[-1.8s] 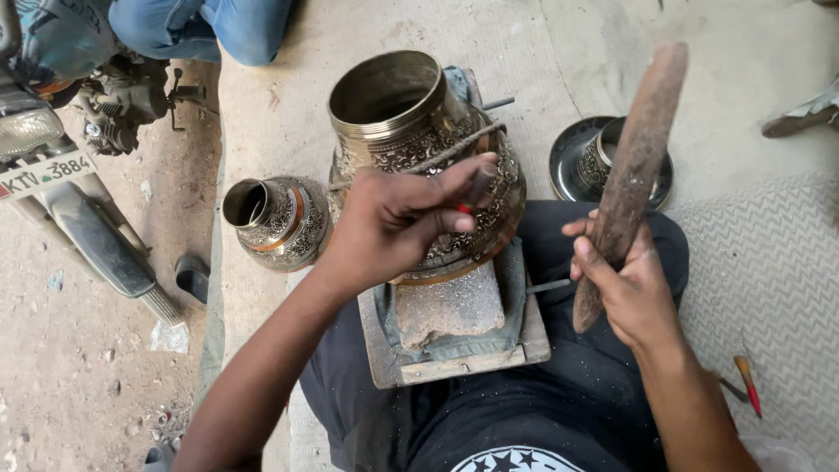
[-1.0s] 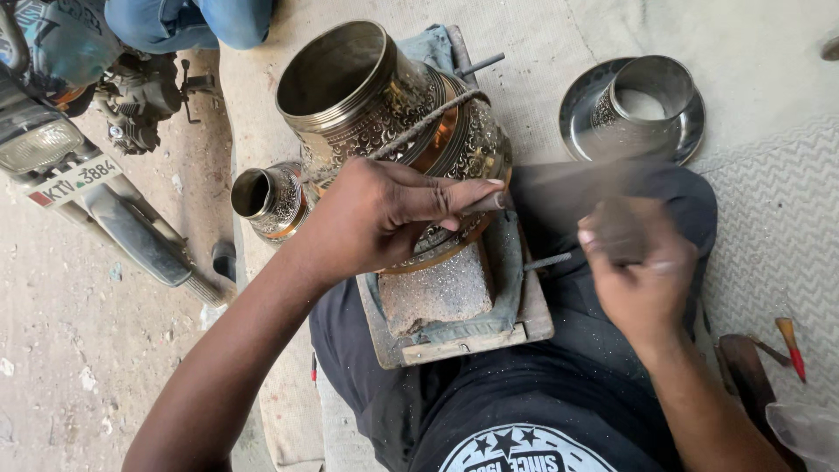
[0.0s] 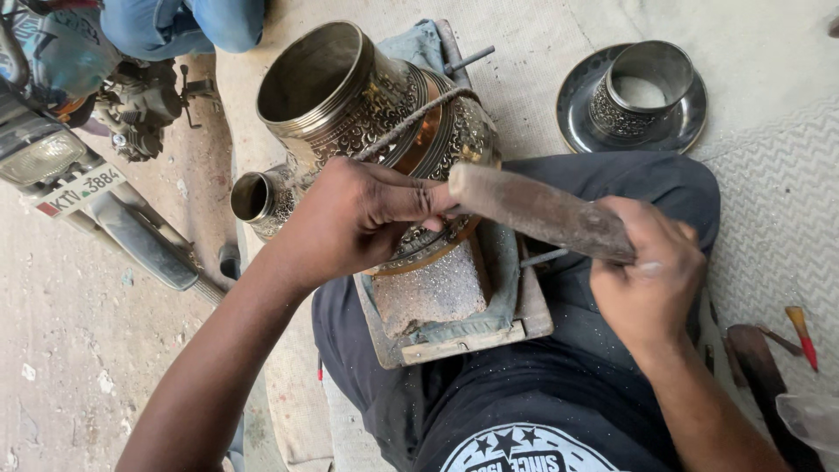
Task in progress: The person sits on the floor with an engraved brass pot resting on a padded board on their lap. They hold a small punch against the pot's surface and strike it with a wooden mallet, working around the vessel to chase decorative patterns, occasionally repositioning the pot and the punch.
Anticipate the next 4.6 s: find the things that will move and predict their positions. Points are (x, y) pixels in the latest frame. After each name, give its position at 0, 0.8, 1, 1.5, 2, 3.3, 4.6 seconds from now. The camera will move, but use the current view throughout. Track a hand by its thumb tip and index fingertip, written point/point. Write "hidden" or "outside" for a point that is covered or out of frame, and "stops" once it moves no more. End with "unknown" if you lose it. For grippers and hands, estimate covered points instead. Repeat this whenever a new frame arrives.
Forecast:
wooden stick mallet: (551, 216) (569, 214) (562, 206) (698, 195) (699, 138) (524, 181) (595, 127)
small metal punch with red band: (455, 210) (470, 210) (463, 204) (475, 189) (476, 188) (464, 191) (449, 171)
left hand: (415, 214)/(471, 197) (417, 220)/(456, 217) (415, 216)/(462, 193) (427, 199)/(483, 173) (429, 200)/(475, 170) (411, 204)/(476, 170) (421, 202)/(456, 146)
right hand: (588, 236)/(603, 204) (598, 230)/(609, 202) (593, 236)/(600, 203) (595, 196)/(623, 169) (585, 201)/(596, 177) (569, 222)/(575, 186) (581, 170)/(589, 141)

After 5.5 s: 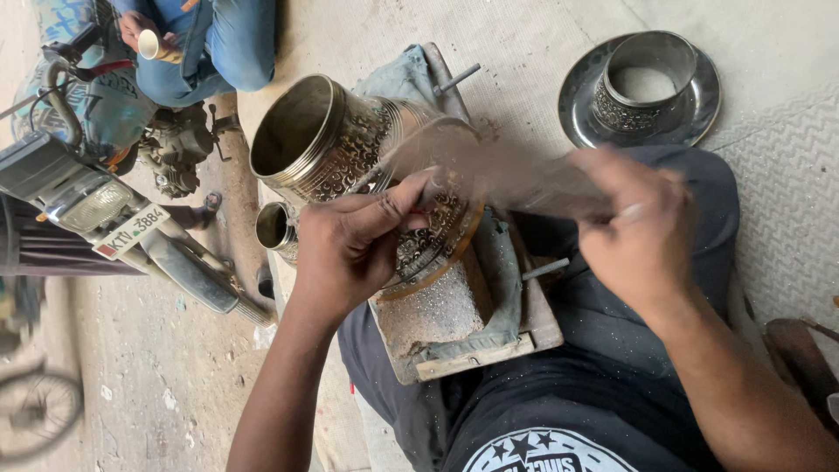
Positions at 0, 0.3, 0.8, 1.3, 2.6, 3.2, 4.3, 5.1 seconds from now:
wooden stick mallet: (531, 181) (555, 151) (611, 153) (654, 67) (551, 137) (505, 122) (613, 130) (363, 99)
small metal punch with red band: (430, 191) (430, 191) (432, 183) (405, 182) (243, 182) (281, 160) (319, 242) (355, 242)
large engraved brass pot: (371, 181) (371, 181) (371, 181) (371, 181) (371, 181) (361, 189) (328, 202) (328, 202)
left hand: (390, 222)/(429, 169) (393, 221)/(430, 171) (399, 217)/(430, 162) (398, 215)/(399, 166) (238, 164)/(220, 147) (283, 155)/(283, 119) (342, 246)/(284, 222) (365, 245)/(323, 228)
right hand: (563, 191)/(572, 165) (562, 191)/(568, 162) (561, 189)/(575, 162) (577, 131)/(595, 86) (527, 224)/(528, 172) (493, 160)/(497, 159) (573, 190)/(584, 157) (376, 140)/(312, 106)

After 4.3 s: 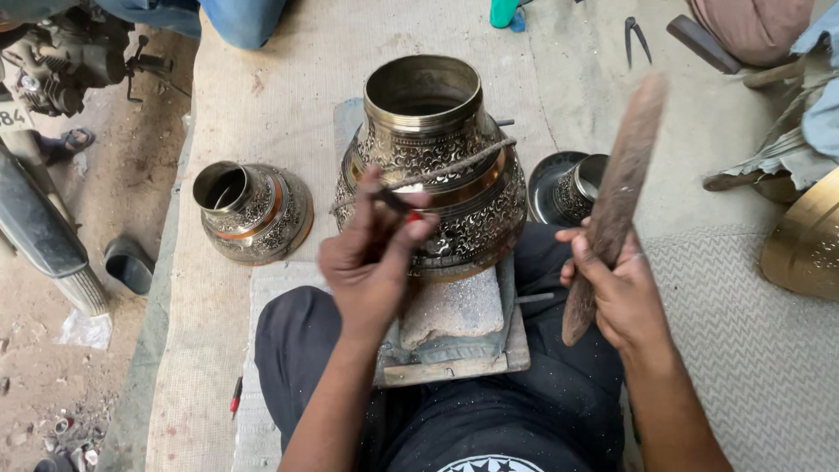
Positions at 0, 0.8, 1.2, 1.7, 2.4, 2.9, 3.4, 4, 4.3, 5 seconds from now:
wooden stick mallet: (616, 207) (645, 100) (709, 112) (520, 180) (435, 150) (452, 212) (448, 195) (526, 207) (558, 172) (552, 214)
small metal punch with red band: (401, 207) (437, 218) (426, 217) (424, 217) (422, 218) hidden hidden hidden (437, 218) hidden
left hand: (415, 219)/(382, 175) (426, 227)/(433, 193) (420, 227)/(424, 191) (413, 232)/(418, 196) (431, 228)/(428, 225) (417, 246)/(426, 211) (419, 232)/(421, 241) (422, 228)/(432, 211) (439, 232)/(443, 199) (418, 238)/(443, 222)
right hand: (578, 241)/(585, 221) (603, 133)/(606, 87) (607, 152)/(576, 115) (595, 188)/(567, 161) (561, 187)/(534, 156) (547, 179)/(515, 172) (563, 193)/(540, 167) (575, 184)/(552, 161) (668, 221)/(647, 179) (615, 214)/(585, 183)

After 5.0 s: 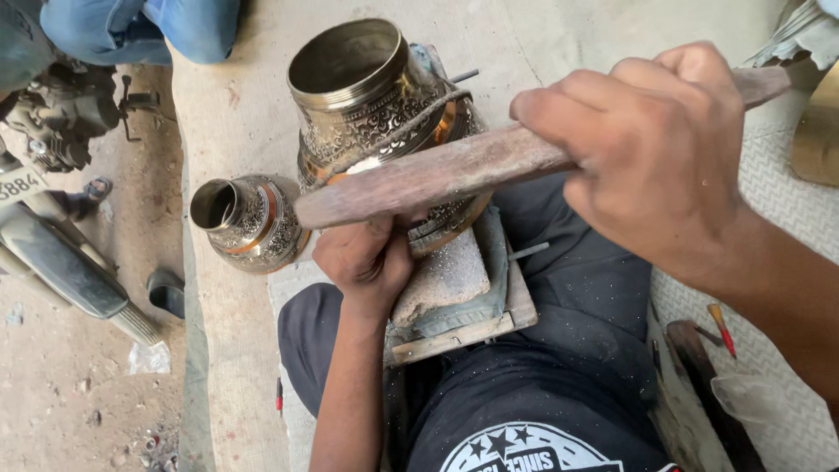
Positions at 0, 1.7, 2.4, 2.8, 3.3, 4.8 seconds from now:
wooden stick mallet: (505, 155) (478, 176) (474, 142) (509, 147) (613, 112) (514, 148)
small metal punch with red band: hidden hidden (423, 188) (407, 184) (446, 199) (449, 184)
left hand: (386, 214)/(399, 190) (430, 194)/(451, 169) (399, 212)/(418, 184) (408, 201)/(408, 165) (411, 217)/(445, 177) (412, 207)/(442, 166)
right hand: (574, 138)/(528, 111) (518, 170)/(486, 137) (558, 146)/(520, 117) (581, 157)/(547, 136) (595, 149)/(615, 118) (567, 160)/(559, 137)

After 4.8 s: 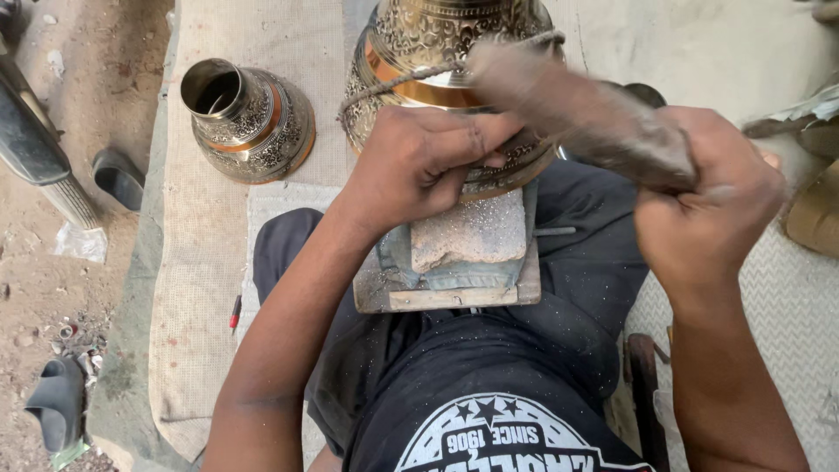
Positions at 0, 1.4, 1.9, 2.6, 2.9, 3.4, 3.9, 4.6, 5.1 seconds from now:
wooden stick mallet: (596, 121) (664, 149) (708, 183) (664, 169) (632, 120) (627, 13) (459, 65) (377, 35) (490, 79)
small metal punch with red band: (522, 138) (510, 166) (511, 160) (503, 160) (423, 103) (409, 126) (404, 131) (398, 136) (396, 133)
left hand: (466, 153)/(530, 114) (471, 175)/(513, 160) (465, 173)/(495, 159) (461, 171)/(512, 151) (401, 122)/(415, 73) (400, 145)/(391, 97) (412, 146)/(406, 128) (420, 144)/(417, 134) (427, 144)/(407, 114)
right hand: (645, 150)/(656, 121) (605, 186)/(646, 158) (592, 188)/(620, 175) (577, 196)/(611, 174) (584, 205)/(608, 175) (635, 105)/(659, 42) (561, 33)/outside (540, 51)/(500, 8) (558, 31)/(522, 25)

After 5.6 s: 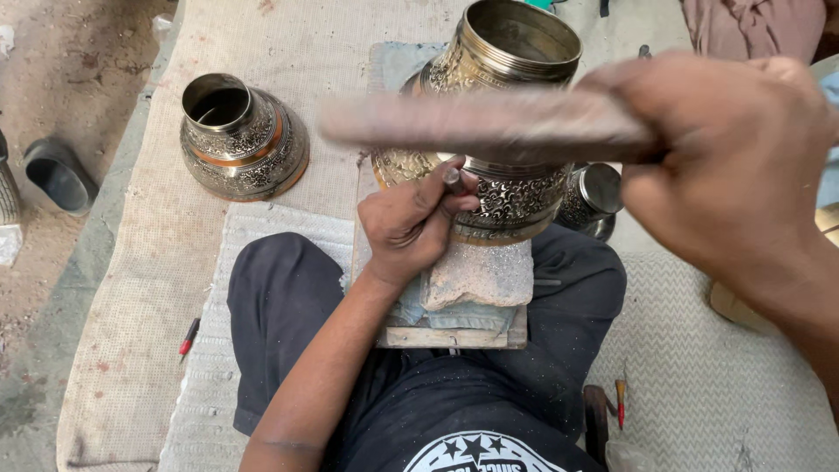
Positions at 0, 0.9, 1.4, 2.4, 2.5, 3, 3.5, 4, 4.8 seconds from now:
wooden stick mallet: (524, 127) (572, 206) (605, 192) (712, 265) (713, 277) (602, 236) (699, 254) (619, 227) (680, 236)
small metal punch with red band: (452, 180) (414, 24) (387, 87) (566, 221) (567, 221) (558, 220) (577, 220) (572, 219) (582, 225)
left hand: (456, 191)/(460, 162) (441, 12)/outside (415, 120)/(403, 63) (525, 225)/(582, 211) (532, 231)/(582, 213) (512, 217)/(587, 211) (539, 221)/(590, 212) (539, 224)/(596, 212) (538, 222)/(597, 217)
right hand: (602, 129)/(594, 103) (548, 250)/(547, 237) (583, 212)/(572, 201) (615, 269)/(657, 252) (618, 265)/(660, 252) (603, 269)/(632, 256) (598, 274)/(626, 251) (600, 264)/(633, 238) (612, 265)/(645, 246)

